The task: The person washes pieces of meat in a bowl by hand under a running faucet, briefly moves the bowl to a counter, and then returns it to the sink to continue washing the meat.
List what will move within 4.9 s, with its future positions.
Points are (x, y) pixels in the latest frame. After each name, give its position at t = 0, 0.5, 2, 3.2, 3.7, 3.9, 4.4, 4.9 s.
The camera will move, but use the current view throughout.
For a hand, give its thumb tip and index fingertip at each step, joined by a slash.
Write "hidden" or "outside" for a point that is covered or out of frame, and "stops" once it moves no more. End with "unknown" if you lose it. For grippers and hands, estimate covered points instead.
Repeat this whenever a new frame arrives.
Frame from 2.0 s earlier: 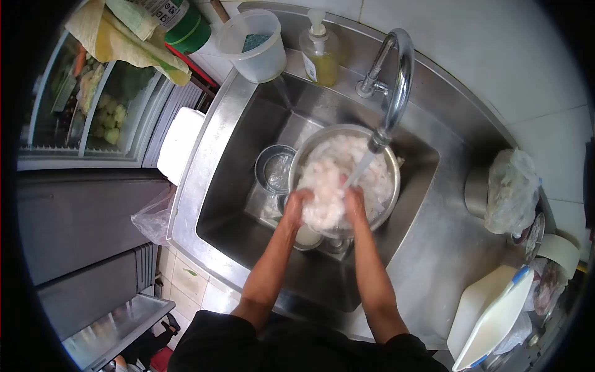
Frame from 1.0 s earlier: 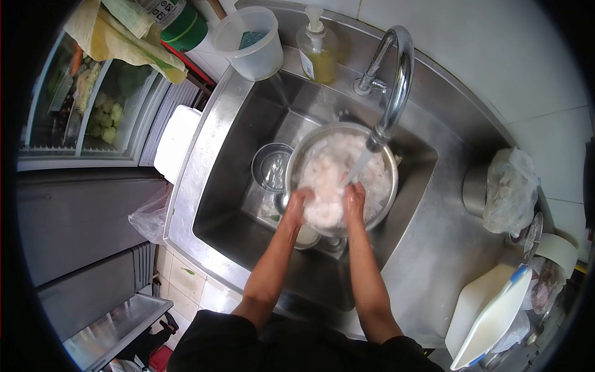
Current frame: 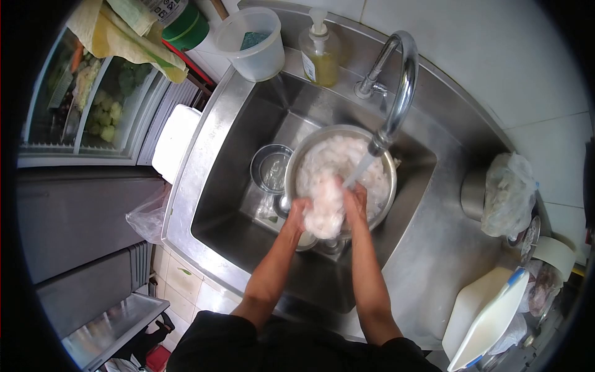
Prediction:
pale raw meat pieces: (325, 203) (323, 207) (341, 181) (346, 185) (343, 195) (342, 196) (341, 192) (340, 189)
left hand: (309, 204)/(324, 198) (305, 208)/(321, 202) (335, 186)/(327, 166) (343, 177)/(345, 172) (341, 176)/(328, 171) (333, 175)/(316, 173) (334, 187)/(330, 173) (330, 199)/(324, 177)
right hand: (337, 178)/(335, 181) (335, 181)/(335, 186) (349, 184)/(341, 186) (362, 183)/(347, 178) (367, 182)/(341, 181) (370, 182)/(356, 182) (354, 185)/(361, 183) (347, 184)/(357, 184)

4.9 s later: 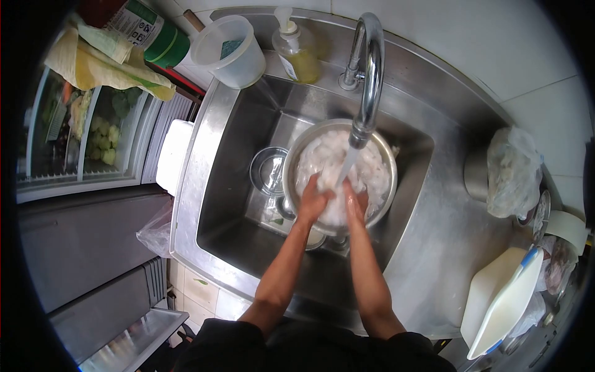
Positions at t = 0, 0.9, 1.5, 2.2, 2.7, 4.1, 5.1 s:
right hand: (344, 178)/(356, 178) (336, 185)/(353, 186) (338, 186)/(350, 182) (338, 187)/(354, 183) (337, 184)/(347, 183) stops

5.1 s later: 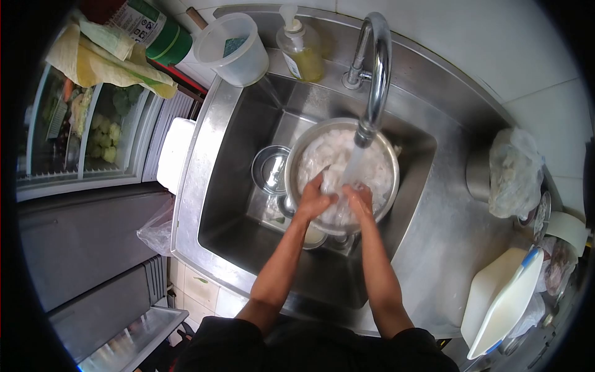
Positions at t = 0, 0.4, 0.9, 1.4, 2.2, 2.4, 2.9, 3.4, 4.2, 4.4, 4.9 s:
left hand: (332, 198)/(333, 174) (339, 190)/(344, 168) (352, 178)/(351, 176) (335, 178)/(339, 176) (340, 189)/(342, 184) (339, 185)/(341, 179) (335, 185)/(339, 179) (336, 188)/(337, 185) (330, 187)/(334, 183) (330, 189)/(335, 184) (341, 187)/(344, 177)
right hand: (343, 185)/(347, 185) (358, 187)/(373, 171) (368, 176)/(365, 167) (347, 178)/(363, 181) (345, 186)/(353, 180) (346, 183)/(351, 176) (349, 181)/(349, 175) (354, 177)/(348, 174) (342, 185)/(350, 180) (342, 186)/(346, 180) (359, 181)/(349, 180)

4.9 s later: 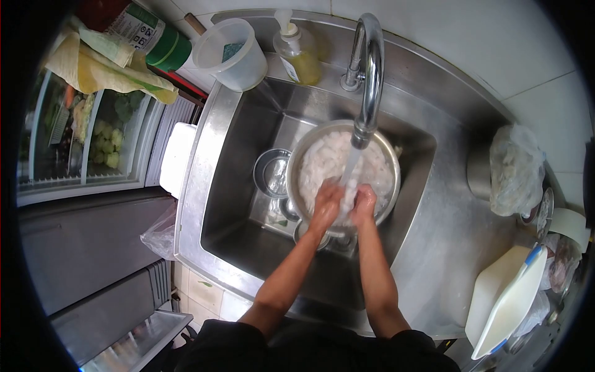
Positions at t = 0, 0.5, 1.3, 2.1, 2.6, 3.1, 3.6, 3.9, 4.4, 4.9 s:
pale raw meat pieces: (347, 186) (347, 190) (340, 183) (327, 180) (324, 183) (319, 186) (315, 184) (316, 184) stops
left hand: (342, 189)/(345, 179) (342, 180)/(330, 169) (335, 184)/(325, 172) (329, 185)/(318, 169) (324, 194)/(312, 177) (317, 198)/(305, 182) (305, 191)/(306, 181) (307, 192)/(306, 180) (314, 192)/(312, 179) (317, 191)/(312, 184)
right hand: (360, 183)/(350, 182) (358, 177)/(351, 175) (348, 185)/(353, 184) (343, 184)/(344, 187) (344, 184)/(339, 187) (341, 187)/(336, 187) (339, 184)/(337, 186) (337, 189)/(335, 186) (343, 187)/(342, 184) (345, 183)/(335, 181)

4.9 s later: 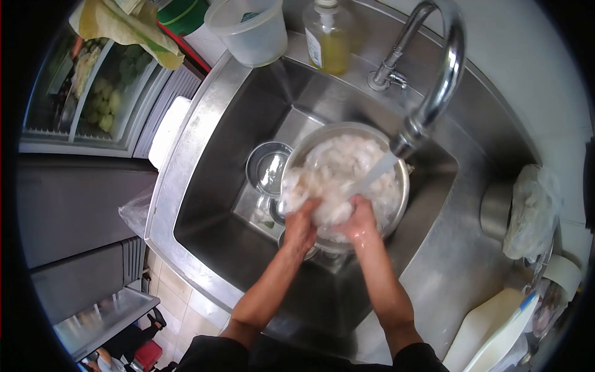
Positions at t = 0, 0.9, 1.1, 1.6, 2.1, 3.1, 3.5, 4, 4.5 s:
pale raw meat pieces: (321, 193) (320, 185) (323, 187) (332, 190) (330, 189) (331, 195) (332, 192) (334, 187) (343, 200)
left hand: (318, 198)/(312, 188) (323, 196)/(317, 175) (326, 197)/(320, 175) (314, 194)/(321, 179) (313, 197)/(319, 181) (320, 199)/(325, 186) (320, 194)/(326, 186) (328, 203)/(319, 181) (334, 205)/(325, 183)
right hand: (350, 194)/(338, 190) (353, 186)/(345, 179) (353, 190)/(348, 179) (360, 196)/(362, 172) (362, 178)/(354, 175) (368, 182)/(358, 177) (352, 186)/(344, 179) (348, 185)/(343, 178) (363, 180)/(354, 171)

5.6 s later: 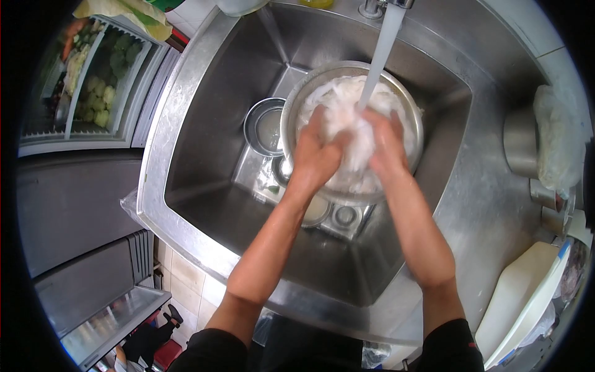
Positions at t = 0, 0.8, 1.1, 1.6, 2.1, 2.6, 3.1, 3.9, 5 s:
left hand: (347, 135)/(319, 108) (345, 157)/(330, 138) (335, 160)/(331, 138) (361, 161)/(354, 146) (340, 150)/(335, 144) (333, 145)/(328, 146) (346, 150)/(332, 137) (337, 149)/(314, 93) (342, 132)/(334, 130)
right hand: (365, 104)/(373, 105) (376, 98)/(378, 97) (383, 90)/(375, 91) (372, 93)/(381, 96) (352, 87)/(359, 98) (354, 86)/(365, 99) (356, 91)/(368, 99) (387, 108)/(376, 100) (349, 103)/(359, 100)

